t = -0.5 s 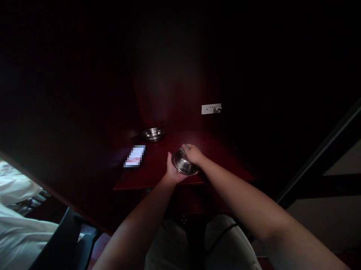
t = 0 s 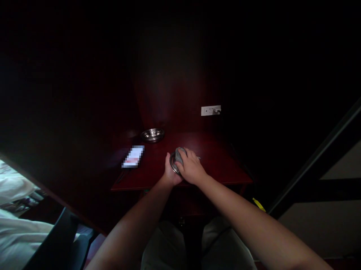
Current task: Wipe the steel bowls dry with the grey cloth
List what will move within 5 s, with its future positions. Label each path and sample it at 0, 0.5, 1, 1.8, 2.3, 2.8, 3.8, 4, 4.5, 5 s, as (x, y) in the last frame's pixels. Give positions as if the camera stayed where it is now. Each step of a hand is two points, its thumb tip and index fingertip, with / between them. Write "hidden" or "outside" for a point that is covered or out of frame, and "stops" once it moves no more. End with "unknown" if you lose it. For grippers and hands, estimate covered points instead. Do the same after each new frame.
grey cloth: (179, 157) (176, 158) (177, 158) (178, 160) (183, 161) (188, 160) (178, 164) (176, 163) (178, 164) (179, 163)
right hand: (177, 162)/(179, 149) (172, 161)/(173, 155) (175, 159)/(172, 152) (175, 160)/(174, 151) (181, 166)/(180, 151) (185, 166)/(183, 151) (180, 160)/(177, 151) (178, 160)/(174, 153) (176, 154)/(173, 154) (177, 156)/(174, 153)

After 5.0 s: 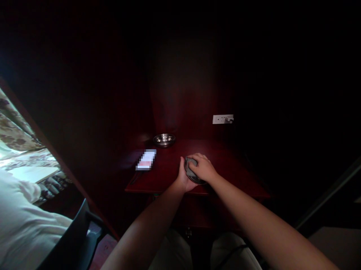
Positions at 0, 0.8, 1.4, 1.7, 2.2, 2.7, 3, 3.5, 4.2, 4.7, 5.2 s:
grey cloth: (192, 170) (195, 164) (196, 166) (197, 165) (197, 164) (196, 164) (197, 166) (196, 167) (196, 169) (198, 148) (203, 152)
steel bowl: (192, 171) (193, 170) (193, 169) (193, 169) (193, 169) (192, 168) (192, 168) (191, 168) (191, 168) (193, 150) (198, 148)
left hand: (184, 158)/(201, 159) (184, 157)/(201, 161) (184, 157)/(200, 161) (184, 158)/(200, 161) (185, 157)/(199, 161) (184, 157)/(199, 160) (184, 157)/(199, 159) (185, 157)/(199, 160) (186, 158)/(198, 160) (187, 142)/(200, 143) (199, 150)/(197, 139)
right hand: (190, 162)/(187, 158) (192, 165)/(190, 156) (194, 166)/(192, 155) (194, 167)/(193, 156) (194, 166)/(194, 155) (193, 165)/(194, 154) (193, 166)/(194, 154) (193, 166)/(195, 154) (194, 169)/(196, 155) (194, 150)/(195, 140) (207, 143)/(201, 142)

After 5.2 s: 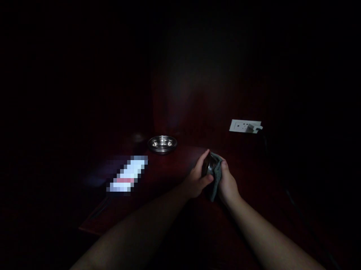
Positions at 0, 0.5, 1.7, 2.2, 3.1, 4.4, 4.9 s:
left hand: (214, 177)/(208, 152) (210, 170)/(209, 152) (210, 171)/(207, 152) (216, 179)/(208, 153) (218, 186)/(211, 154) (221, 192)/(214, 156) unknown

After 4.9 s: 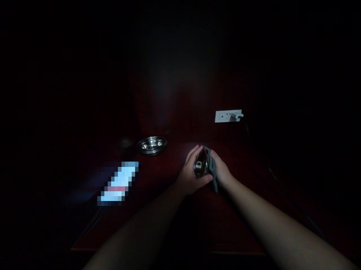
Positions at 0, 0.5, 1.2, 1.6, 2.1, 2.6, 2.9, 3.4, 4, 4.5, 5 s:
grey cloth: (213, 168) (212, 166) (205, 157) (210, 172) (211, 164) (197, 164) (208, 161) (212, 160) (211, 163) (214, 164) (209, 162)
steel bowl: (201, 164) (201, 164) (198, 157) (200, 160) (202, 162) (183, 157) (189, 159) (191, 161) (197, 161) (198, 166) (193, 163)
right hand: (210, 150)/(203, 152) (212, 151)/(212, 155) (209, 153)/(202, 149) (209, 151)/(201, 153) (212, 149)/(199, 154) (198, 165)/(196, 149) (208, 161)/(206, 145) (213, 153)/(201, 156) (210, 154)/(198, 154) (212, 151)/(200, 151) (209, 152)/(198, 153)

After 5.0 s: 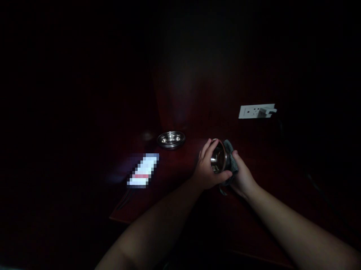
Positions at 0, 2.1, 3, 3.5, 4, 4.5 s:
grey cloth: (231, 159) (260, 143) (231, 169) (229, 164) (227, 169) (226, 170)
steel bowl: (219, 157) (253, 147) (235, 147) stops
steel bowl: (171, 139) (171, 139) (172, 137) (174, 135) (174, 138) (174, 132)
left hand: (234, 177)/(217, 141) (237, 145)/(229, 138) (178, 145)/(176, 141) (175, 136)/(174, 134) (176, 140)/(173, 138) (173, 132)/(174, 134)
right hand: (232, 149)/(219, 149) (266, 148)/(259, 142) (241, 156)/(235, 156) (241, 155)/(234, 152) (239, 156)/(233, 157) (236, 158)/(231, 160)

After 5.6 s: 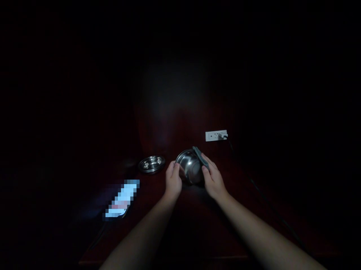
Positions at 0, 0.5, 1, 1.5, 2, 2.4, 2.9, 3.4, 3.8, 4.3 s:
grey cloth: (201, 157) (196, 168) (196, 169) (201, 171) (205, 179) (197, 180) (212, 171) (196, 177) (196, 179) (196, 190)
steel bowl: (190, 167) (186, 174) (185, 176) (189, 178) (189, 181) (189, 176) (191, 176) (195, 179) stops
left hand: (178, 164)/(181, 170) (177, 168)/(179, 177) (179, 169)/(182, 178) (180, 170)/(182, 180) (177, 170)/(180, 180) (176, 168)/(197, 176) (188, 183)/(187, 171) (188, 176)/(193, 172) (188, 176)/(193, 171) (187, 177)/(192, 167)
right hand: (203, 168)/(199, 155) (202, 174)/(195, 165) (201, 175)/(196, 164) (204, 173)/(200, 162) (205, 171)/(205, 178) (201, 180)/(198, 177) (216, 163)/(213, 169) (196, 182)/(192, 174) (199, 178)/(196, 176) (194, 189)/(187, 187)

